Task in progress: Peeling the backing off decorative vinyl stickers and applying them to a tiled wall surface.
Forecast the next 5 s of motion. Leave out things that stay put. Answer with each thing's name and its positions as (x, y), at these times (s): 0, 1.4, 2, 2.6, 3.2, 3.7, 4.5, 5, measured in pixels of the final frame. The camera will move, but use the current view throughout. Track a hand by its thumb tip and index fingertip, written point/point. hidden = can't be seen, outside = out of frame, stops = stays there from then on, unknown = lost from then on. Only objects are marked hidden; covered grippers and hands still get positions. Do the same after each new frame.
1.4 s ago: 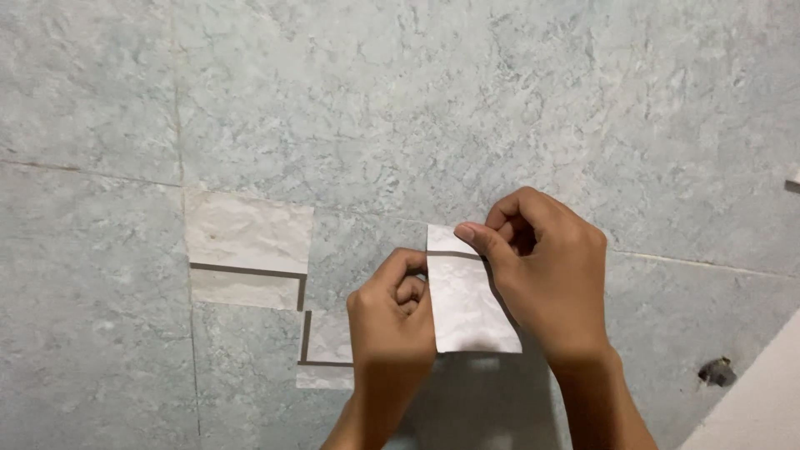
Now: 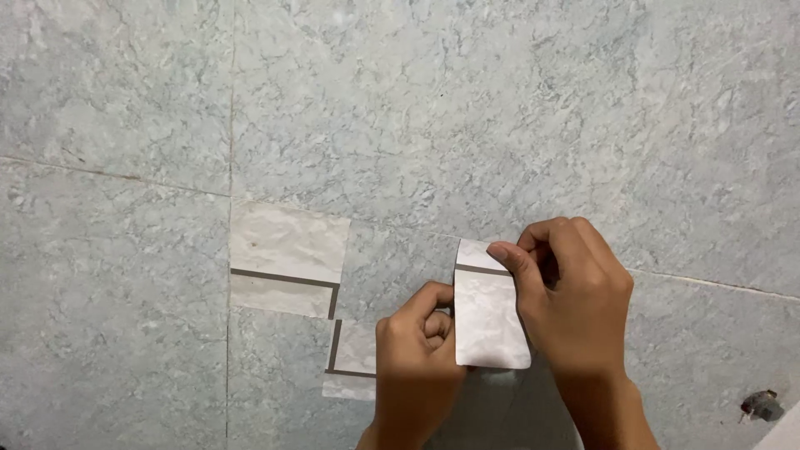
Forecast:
white marble-pattern vinyl sticker with a brown stripe: (490, 305) (486, 300) (485, 300) (485, 298) (483, 298) (485, 299) (480, 297) (478, 294)
white sticker backing paper: hidden hidden hidden hidden hidden (479, 358) (471, 360) (463, 359)
left hand: (454, 325)/(467, 325) (459, 343)/(463, 345) (453, 358)/(456, 366) (463, 353)/(458, 372) (457, 357)/(460, 376) (456, 359)/(459, 386) (446, 371)/(447, 392) (438, 375)/(439, 393)
right hand: (500, 240)/(523, 254) (477, 264)/(519, 257) (477, 268)/(516, 263) (490, 270)/(515, 270) (488, 270)/(514, 270) (483, 272)/(513, 273) (471, 286)/(509, 282) (462, 296)/(503, 288)

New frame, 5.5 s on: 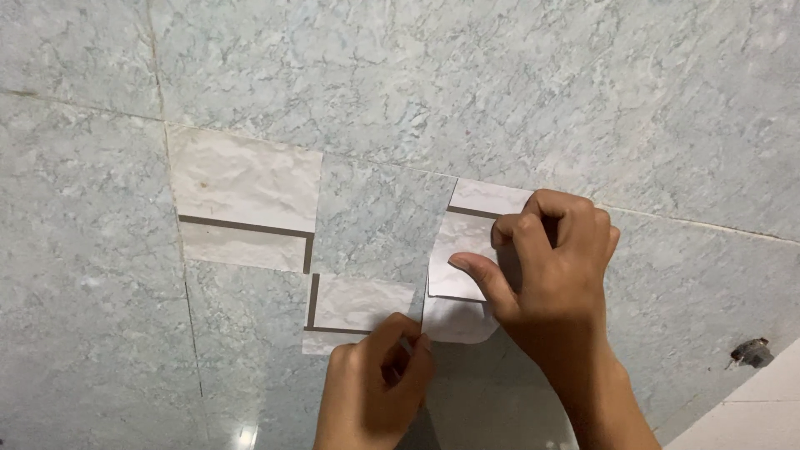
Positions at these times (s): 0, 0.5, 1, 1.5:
white sticker backing paper: (458, 321) (453, 325) (446, 330) (444, 335)
left hand: (424, 346)/(422, 361) (410, 358)/(406, 366) (407, 371)/(402, 377) (408, 376)/(405, 377)
right hand: (455, 255)/(503, 243) (447, 261)/(499, 243) (444, 261)/(493, 233) (438, 270)/(487, 224)

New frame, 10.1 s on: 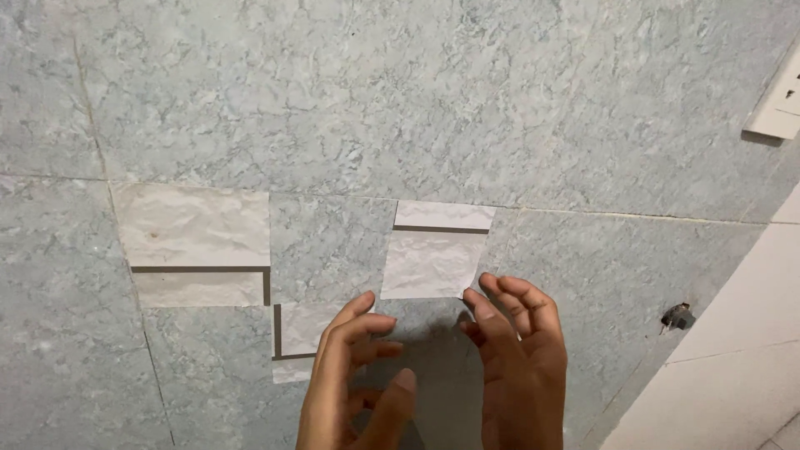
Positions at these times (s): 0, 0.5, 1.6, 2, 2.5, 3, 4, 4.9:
white marble-pattern vinyl sticker with a brown stripe: (436, 251) (436, 251) (439, 255) (458, 264) (458, 287) (434, 267) (436, 263) (436, 260)
left hand: (403, 385)/(394, 333) (400, 376)/(393, 334) (388, 303)/(405, 314) (401, 251)/(419, 263) (426, 261)/(435, 252) (398, 232)/(385, 253) (404, 223)/(382, 248) (405, 223)/(380, 248)
right hand: (483, 305)/(500, 285) (476, 302)/(506, 285) (484, 300)/(513, 264) (524, 308)/(540, 263) (503, 299)/(480, 273) (474, 243)/(477, 247) (477, 237)/(488, 236) (478, 220)/(488, 241)

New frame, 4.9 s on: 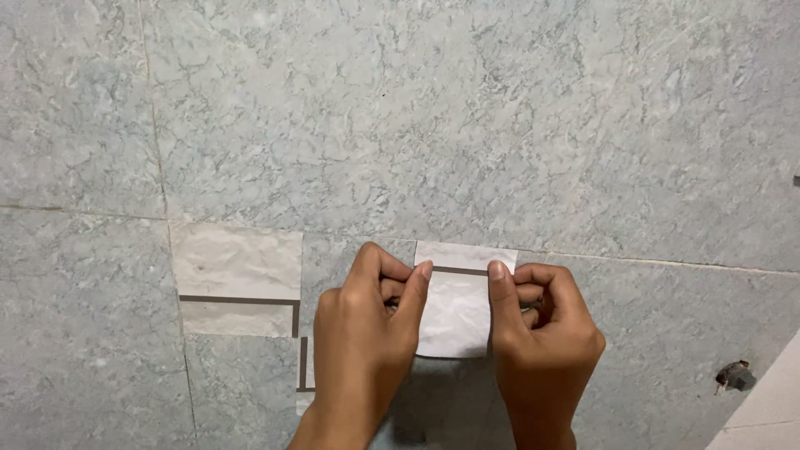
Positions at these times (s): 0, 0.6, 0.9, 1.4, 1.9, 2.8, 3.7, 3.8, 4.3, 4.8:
white marble-pattern vinyl sticker with a brown stripe: (460, 301) (459, 303) (460, 303) (458, 300) (456, 301) (439, 301) (451, 295) stops
left hand: (427, 267)/(403, 290) (428, 268)/(398, 283) (429, 270)/(393, 288) (427, 284)/(394, 288) (428, 286)/(399, 289) (421, 299)/(393, 296) (385, 308)/(373, 298) (389, 288)/(383, 279) (420, 299)/(441, 243) (413, 312)/(429, 246)
right hand: (500, 266)/(510, 288) (493, 257)/(510, 293) (485, 254)/(513, 294) (470, 255)/(517, 292) (471, 256)/(517, 290) (426, 247)/(521, 240) (414, 311)/(470, 301) (414, 313)/(471, 301) (411, 327)/(453, 286) (408, 331)/(450, 263)

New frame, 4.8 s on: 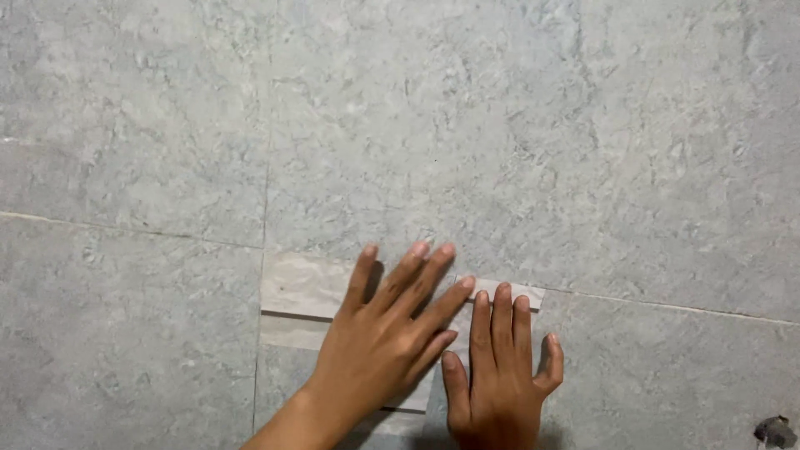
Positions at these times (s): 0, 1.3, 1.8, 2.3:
left hand: (455, 333)/(470, 280) (486, 343)/(496, 279) (471, 352)/(467, 288) (467, 368)/(470, 295)
right hand: (449, 351)/(485, 296) (471, 380)/(508, 317) (534, 384)/(545, 334) (488, 392)/(514, 335)

